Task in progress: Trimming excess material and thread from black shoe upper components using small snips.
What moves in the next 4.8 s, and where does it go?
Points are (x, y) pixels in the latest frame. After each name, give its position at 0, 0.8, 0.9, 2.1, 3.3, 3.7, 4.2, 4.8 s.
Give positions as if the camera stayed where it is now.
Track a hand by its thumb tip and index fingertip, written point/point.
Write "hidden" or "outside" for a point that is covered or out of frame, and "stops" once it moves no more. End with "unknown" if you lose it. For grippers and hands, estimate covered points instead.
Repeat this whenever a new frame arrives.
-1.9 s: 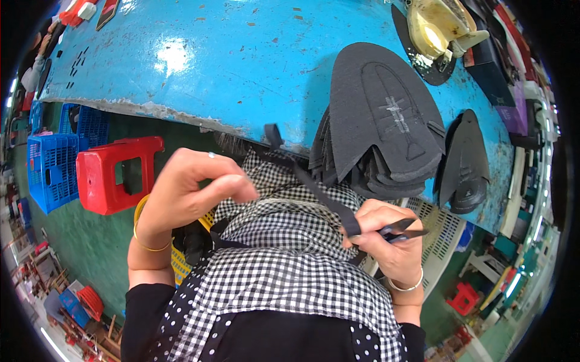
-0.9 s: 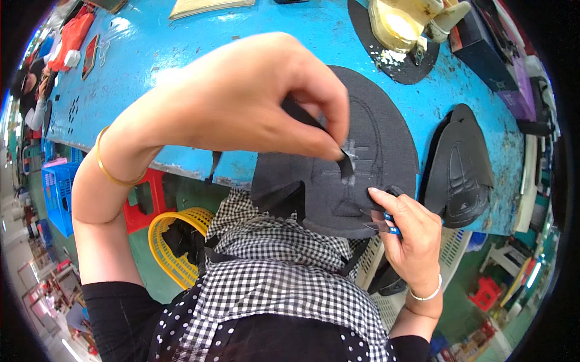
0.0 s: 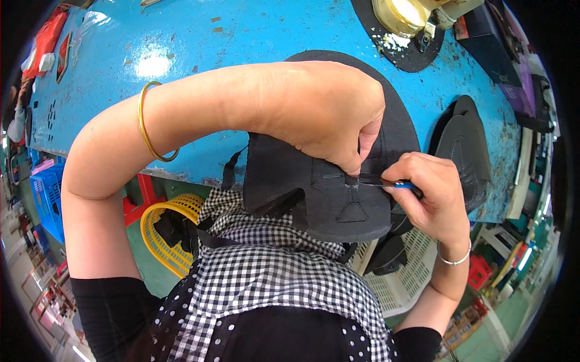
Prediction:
blue-handled thread snips: (391, 183) (393, 147) (395, 143) hidden (388, 146) (386, 134) (306, 166) (493, 209)
long black ribbon: (231, 167) (233, 162) (234, 160) (240, 145) (357, 109) (357, 96) (244, 87) (238, 129)
black shoe upper: (340, 167) (340, 167) (340, 167) (483, 168) (471, 154) (471, 154) (471, 154) hidden
left hand: (345, 162)/(345, 149) (334, 123)/(335, 112) (333, 123)/(334, 112) (369, 131)/(353, 133) (346, 117)/(345, 105) (346, 113)/(338, 104) outside (357, 153)/(354, 141)
right hand: (388, 187)/(395, 177) (389, 155)/(400, 137) (393, 152)/(403, 133) (505, 208)/(504, 185) (387, 150)/(397, 139) (377, 142)/(394, 132) (338, 171)/(351, 158) (496, 204)/(494, 198)

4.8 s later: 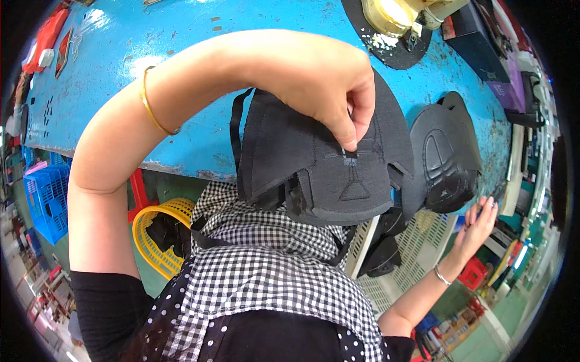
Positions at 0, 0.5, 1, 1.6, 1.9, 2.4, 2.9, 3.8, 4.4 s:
blue-handled thread snips: (486, 203) (371, 160) (378, 137) (347, 156) (320, 142) (492, 195) (363, 153) (349, 113) (370, 116)
long black ribbon: (237, 118) (244, 112) (246, 107) (251, 95) (240, 94) (238, 120) (242, 123) (244, 129) (246, 130)
left hand: (350, 139)/(347, 130) (342, 115)/(341, 92) (337, 111)/(333, 99) (351, 59)/(346, 63) (351, 15)/(348, 22) (335, 141)/(329, 132) (324, 112)/(314, 89) (318, 107)/(319, 94) (320, 101)/(320, 89)
right hand: (488, 197)/(486, 192) (377, 163)/(385, 156) (378, 139)/(386, 128) (357, 165)/(356, 134) (343, 148)/(345, 134) (495, 189)/(491, 177) (369, 157)/(373, 149) (351, 116)/(369, 106) (363, 119)/(379, 112)

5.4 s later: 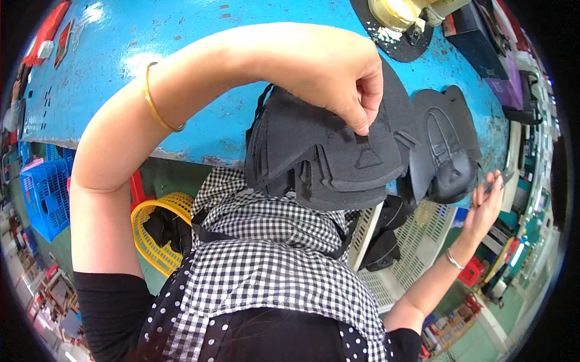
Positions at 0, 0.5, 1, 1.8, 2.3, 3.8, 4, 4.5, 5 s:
blue-handled thread snips: (495, 184) (385, 135) (386, 119) (334, 137) hidden (374, 96) (371, 95) (313, 119) (498, 186)
long black ribbon: (261, 101) (353, 91) (354, 88) (258, 89) (244, 103) (343, 72) (344, 65) (250, 76) (252, 129)
black shoe upper: (349, 125) (349, 125) (349, 125) (349, 125) (461, 100) (433, 84) (433, 84) (433, 84) hidden
left hand: (360, 127)/(353, 114) (352, 99)/(347, 78) (347, 92)/(344, 82) (365, 22)/(365, 26) (378, 64)/(365, 77) (341, 79)/(329, 83) (348, 75)/(342, 77) outside (358, 145)/(358, 136)
right hand: (499, 180)/(494, 167) (387, 139)/(393, 133) (383, 127)/(388, 117) (358, 143)/(351, 109) (500, 138)/(496, 112) (365, 104)/(379, 90) (368, 103)/(383, 92) (332, 127)/(336, 103) (503, 185)/(500, 176)

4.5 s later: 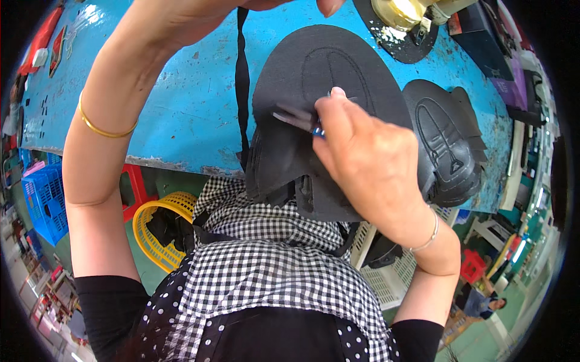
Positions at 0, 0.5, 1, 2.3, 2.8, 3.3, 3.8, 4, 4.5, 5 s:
blue-handled thread snips: (310, 124) (500, 185) (382, 167) (382, 160) (330, 158) (355, 142) (309, 157) (302, 156) (411, 159) (469, 163)
long black ribbon: (242, 86) (248, 137) (345, 124) (326, 67) (254, 112) (265, 125) (243, 109) (226, 98) (233, 114) (233, 109)
black shoe upper: hidden (338, 122) (338, 122) (338, 122) (338, 122) (338, 122) (338, 122) (338, 122) (420, 103) (457, 134)
left hand: outside (356, 152)/(356, 142) (340, 134)/(343, 119) (346, 83)/(340, 90) (274, 124)/(274, 107) (285, 131)/(287, 126) (250, 106)/(252, 102) (234, 97)/(236, 96) (240, 109)/(242, 108) (236, 107)/(239, 104)
right hand: (330, 131)/(333, 108) (504, 185)/(502, 175) (386, 169)/(391, 163) (387, 159)/(388, 146) (354, 162)/(353, 143) (354, 151)/(359, 126) (327, 167)/(339, 149) (325, 165)/(333, 151) (417, 128)/(418, 116) (466, 157)/(479, 152)

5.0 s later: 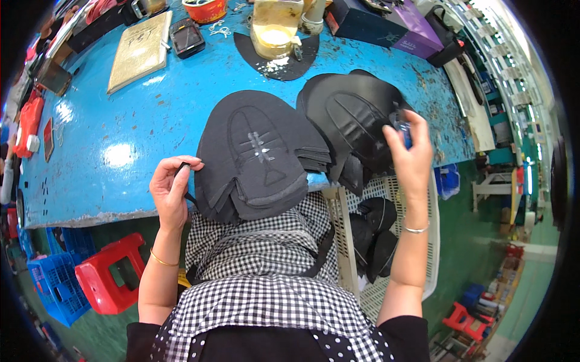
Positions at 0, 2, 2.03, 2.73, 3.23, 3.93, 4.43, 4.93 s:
blue-handled thread snips: (403, 129) (343, 125) (344, 125) (295, 183) (287, 150) (253, 175) (331, 147) (396, 126)
long black ribbon: (183, 170) (156, 183) (158, 186) (158, 202) (152, 177) (150, 163) (156, 159) (160, 200)
black shoe upper: (256, 149) (256, 149) (256, 149) (256, 149) (256, 149) (256, 149) (343, 98) (356, 124)
left hand: (185, 168)/(185, 165) (251, 156)/(248, 149) (258, 162)/(256, 154) (259, 166)/(256, 158) (240, 138)/(233, 138) (240, 107)/(243, 111) (230, 85)/(232, 90) (257, 159)/(255, 150)
right hand: (396, 126)/(408, 114) (336, 130)/(330, 122) (336, 132)/(332, 125) (303, 178)/(303, 169) (297, 153)/(290, 141) (273, 173)/(259, 154) (373, 117)/(368, 101) (390, 134)/(387, 124)

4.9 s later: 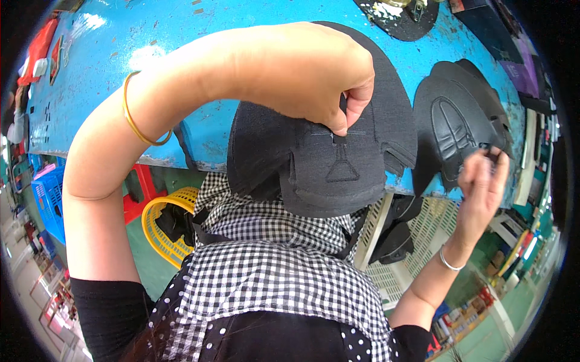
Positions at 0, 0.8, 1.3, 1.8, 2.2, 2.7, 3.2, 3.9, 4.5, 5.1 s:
blue-handled thread snips: (488, 157) (379, 114) (385, 111) (417, 89) (507, 190) (372, 145) (378, 118) (323, 138) (378, 93) (500, 179)
long black ribbon: (182, 143) (187, 94) (181, 100) (198, 93) (197, 108) (197, 100) (201, 93) (205, 90) (204, 87) (209, 102)
black shoe upper: (328, 129) (328, 129) (328, 129) (358, 98) (461, 128) (461, 128) (461, 128) (461, 128) (461, 128) hidden
black shoe upper: hidden hidden hidden (334, 129) (334, 129) (334, 129) (334, 129) (334, 129) (333, 101) (453, 135)
left hand: (339, 122)/(338, 107) (333, 85)/(327, 81) (339, 53)/(333, 57) outside/(380, 0) (349, 129)/(352, 115) (346, 93)/(337, 78) (349, 97)/(340, 91) (371, 25)/(369, 29) outside (354, 120)/(350, 113)
right hand: (479, 161)/(481, 148) (380, 123)/(386, 107) (387, 116)/(388, 100) (384, 97)/(390, 84) (516, 186)/(512, 173) (375, 148)/(381, 140) (381, 125)/(386, 114) (348, 150)/(345, 117) (370, 102)/(377, 85) (500, 171)/(497, 166)

